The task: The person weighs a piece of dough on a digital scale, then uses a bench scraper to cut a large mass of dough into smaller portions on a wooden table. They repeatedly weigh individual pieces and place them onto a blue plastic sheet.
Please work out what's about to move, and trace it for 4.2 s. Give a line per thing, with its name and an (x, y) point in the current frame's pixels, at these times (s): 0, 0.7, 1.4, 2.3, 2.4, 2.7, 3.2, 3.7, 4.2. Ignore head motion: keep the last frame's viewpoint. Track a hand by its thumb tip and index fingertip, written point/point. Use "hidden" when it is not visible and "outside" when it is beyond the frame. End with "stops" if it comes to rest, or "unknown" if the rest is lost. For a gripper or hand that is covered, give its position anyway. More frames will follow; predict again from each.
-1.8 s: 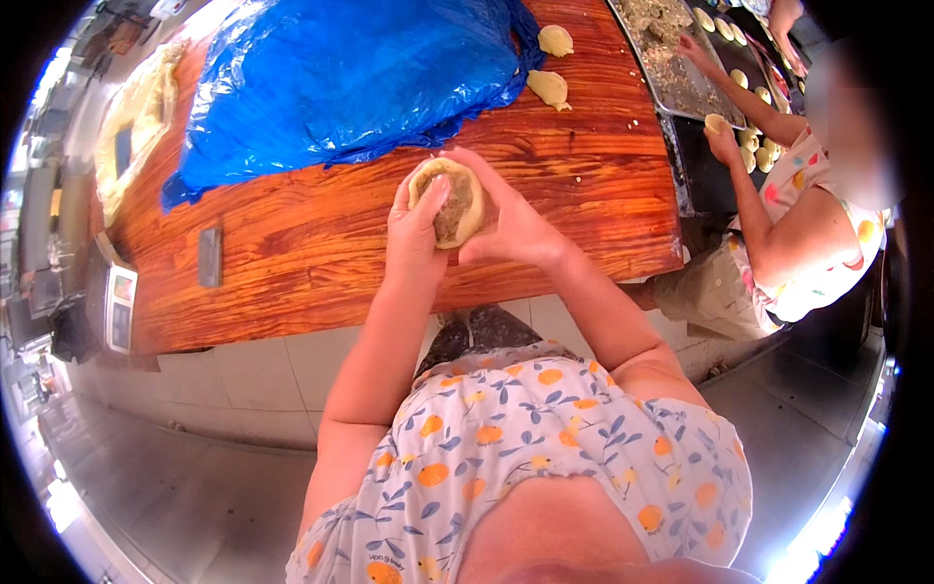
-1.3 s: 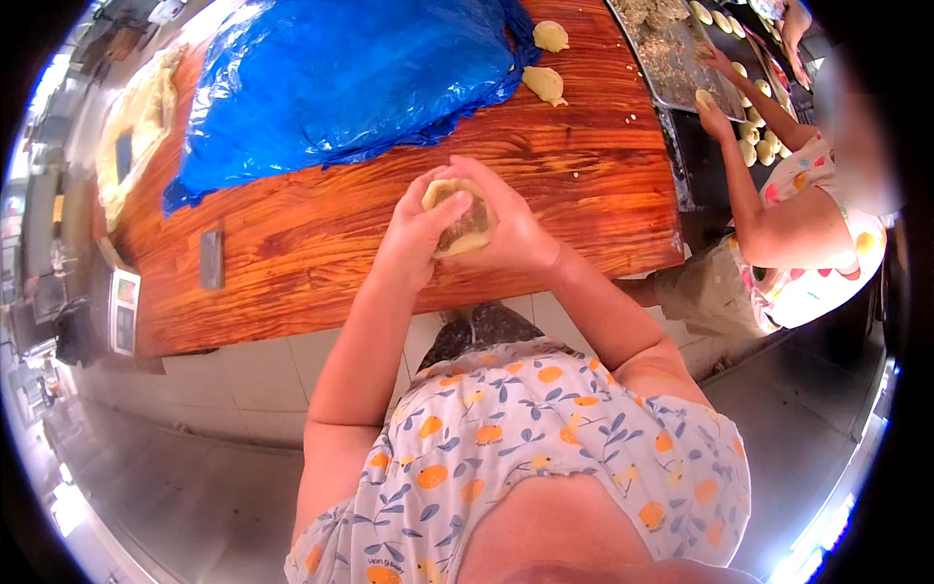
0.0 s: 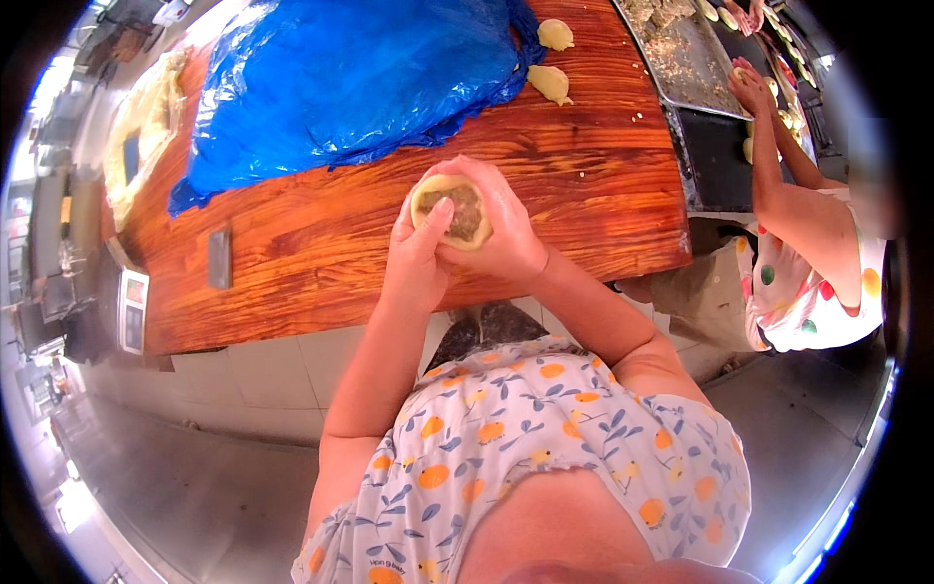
filled dough bun: (451, 212) (452, 222) (438, 239) (440, 241) (439, 239) (442, 248) (445, 233) stops
left hand: (443, 201)/(443, 170) (454, 210)/(453, 180) (383, 199)/(438, 189) (368, 192)/(440, 181) (361, 194)/(435, 177) (367, 200)/(441, 183) (366, 191)/(436, 170) (392, 198)/(430, 180) (382, 198)/(436, 178)
right hand: (436, 244)/(451, 164) (442, 258)/(431, 172) (436, 272)/(419, 182) (424, 277)/(416, 209) (422, 277)/(416, 206) (431, 286)/(408, 205) (428, 275)/(414, 196) (419, 265)/(412, 208) (417, 270)/(414, 205)

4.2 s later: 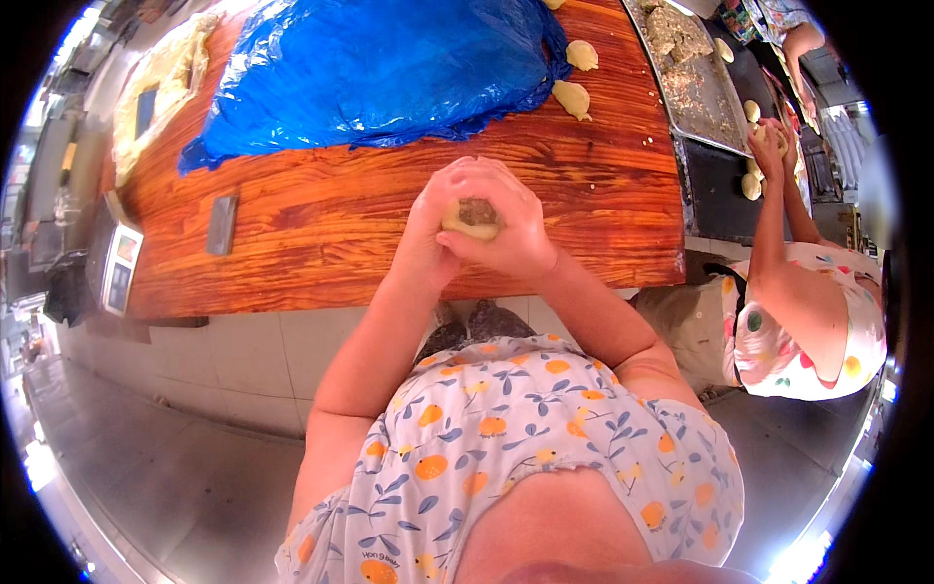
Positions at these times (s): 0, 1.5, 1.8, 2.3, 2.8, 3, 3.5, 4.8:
filled dough bun: (473, 218) (484, 233) (486, 223) (471, 239) (478, 230) (481, 232) (488, 229) (491, 240)
left hand: (417, 173)/(467, 164) (426, 157)/(490, 157) (428, 168)/(483, 165) (450, 174)/(491, 181) (436, 169)/(484, 175) (436, 168)/(486, 175) (438, 160)/(495, 166) (426, 177)/(501, 169)
right hand: (441, 245)/(453, 180) (464, 255)/(468, 200) (462, 247)/(474, 197) (483, 235)/(481, 227) (500, 214)/(498, 206) (500, 225)/(499, 218) (466, 255)/(470, 194) (482, 233)/(474, 205)

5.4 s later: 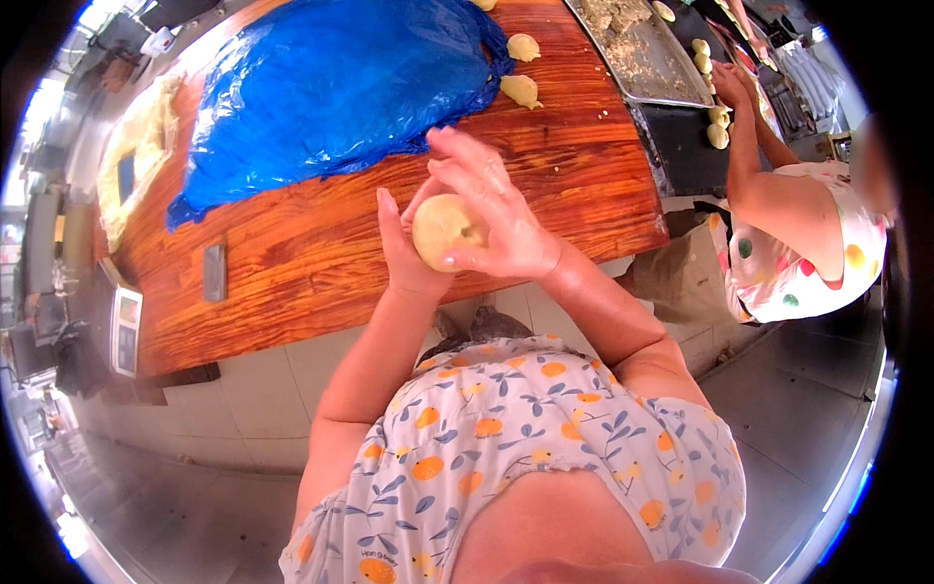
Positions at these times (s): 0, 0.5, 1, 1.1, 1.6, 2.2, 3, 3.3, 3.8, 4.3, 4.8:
filled dough bun: (448, 232) (435, 241) (451, 240) (460, 242) (628, 150) (690, 113) hidden hidden hidden hidden hidden
small steel bench scraper: (215, 272) (215, 272) (215, 272) (215, 272) (215, 272) (215, 272) (215, 272) (215, 272) (209, 271) (202, 256) (202, 256)
left hand: (378, 191)/(453, 160) (378, 175)/(452, 156) (391, 185)/(449, 168) (391, 189)/(443, 166) (503, 167)/(507, 156) (547, 169)/(554, 147) (261, 388)/(269, 377) (235, 381)/(242, 372) (156, 317)/(164, 309) (107, 304)/(104, 297) (111, 363)/(115, 360)
right hand: (445, 217)/(428, 174) (443, 216)/(409, 194) (458, 212)/(432, 184) (472, 212)/(451, 186) (651, 143)/(640, 132) (669, 141)/(676, 138) (354, 250)/(361, 245) (253, 269)/(265, 245) (224, 262)/(228, 236) (157, 262)/(164, 251) (116, 269)/(131, 261)

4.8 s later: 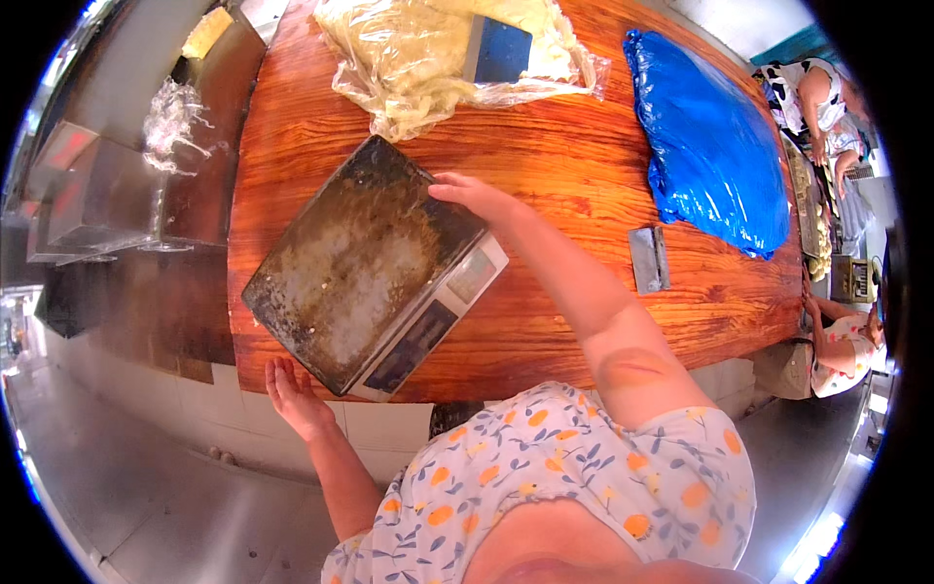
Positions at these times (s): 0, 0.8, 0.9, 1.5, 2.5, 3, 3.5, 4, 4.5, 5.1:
small steel bench scraper: (649, 258) (649, 258) (649, 258) (649, 258) (646, 264) (638, 278) (638, 187) (382, 27) (364, 54) (406, 13)
large blue dough scraper: (499, 53) (499, 53) (499, 53) (510, 57) (600, 172) stops
clear plastic wrap sheet: (438, 51) (438, 51) (438, 51) (438, 51) (406, 9) (393, 17) (299, 1) outside stops
left hand: (274, 370)/(268, 360) (263, 352)/(253, 341) (260, 351)/(251, 339) (335, 236)/(327, 217) outside (385, 96)/(369, 97) (262, 13)/(251, 11) (412, 54)/(381, 63) (412, 58)/(382, 66) (417, 78)/(383, 66)
right hand: (431, 186)/(429, 184) (417, 195)/(422, 197) (427, 174)/(431, 174) (517, 64)/(516, 74) (644, 241)/(656, 229) (644, 270)/(654, 259) (642, 177)/(640, 165) (391, 28)/(388, 24) (380, 50)/(378, 51) (419, 18)/(417, 15)

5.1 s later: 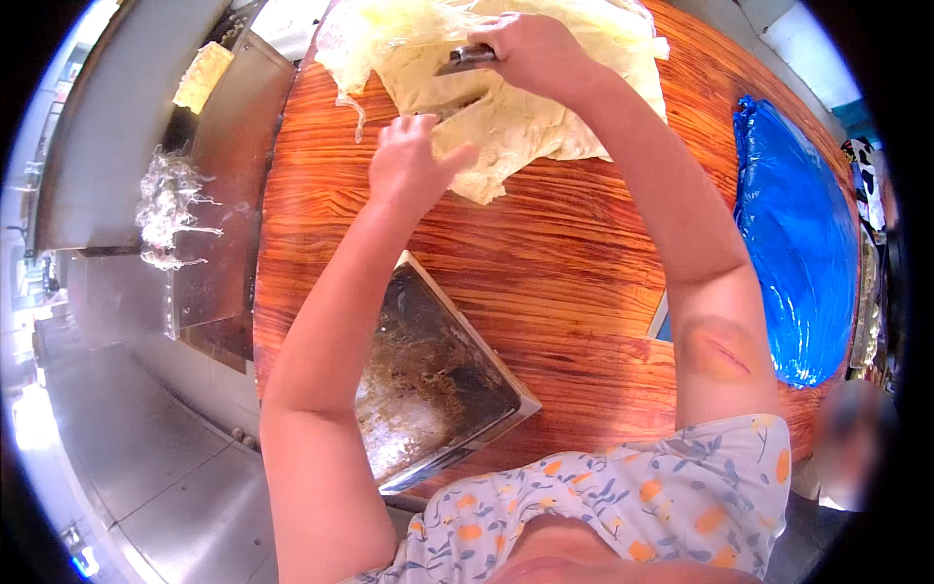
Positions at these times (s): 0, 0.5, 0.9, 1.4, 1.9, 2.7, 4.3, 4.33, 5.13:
small steel bench scraper: (470, 60) (487, 84) (516, 116) (558, 84) (584, 108) (639, 140) (725, 239) stops
long strip of yellow dough: (514, 137) (528, 142) (533, 169) (552, 159) (566, 168) (574, 174) (681, 414) (673, 413) (667, 393)
left hand: (480, 159)/(438, 127) (515, 165)/(474, 100) (515, 217)/(484, 138) (561, 175)/(527, 94) (551, 202)/(553, 136) (542, 214)/(556, 151) (626, 419)/(663, 366) (626, 423)/(660, 367) (680, 371)/(691, 341)
right hand: (488, 65)/(487, 59) (510, 80)/(503, 80) (525, 108)/(521, 107) (577, 80)/(566, 76) (596, 102)/(585, 95) (647, 157)/(641, 136) (719, 447)/(743, 408) (709, 449)/(736, 412) (695, 358)/(704, 335)

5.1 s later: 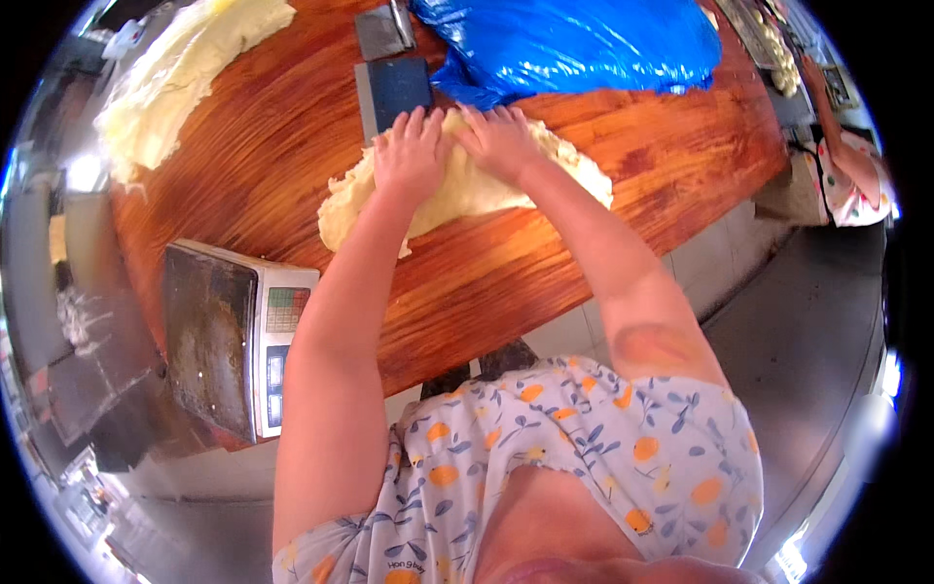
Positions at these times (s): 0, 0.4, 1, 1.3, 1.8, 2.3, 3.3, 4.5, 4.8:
large blue dough scraper: (394, 93) (394, 93) (394, 93) (394, 93) (394, 93) (379, 97) (351, 132) (325, 118) (285, 58)
long strip of yellow dough: (464, 182) (445, 188) (455, 177) (457, 174) (442, 176) (413, 186) (433, 185) (408, 189) (390, 192)
left hand: (444, 152)/(434, 121) (396, 205)/(374, 159) (420, 171)/(406, 134) (436, 176)/(409, 135) (404, 232)/(353, 191) (376, 241)/(318, 223) (360, 231)/(318, 224) (372, 267)/(345, 253) (372, 269)/(344, 253)
right hand: (460, 131)/(462, 108) (460, 182)/(449, 158) (490, 171)/(492, 128) (534, 181)/(547, 138) (517, 152)/(516, 108) (396, 92)/(416, 57) (370, 132)/(359, 113) (323, 89)/(333, 77) (334, 25)/(341, 22)

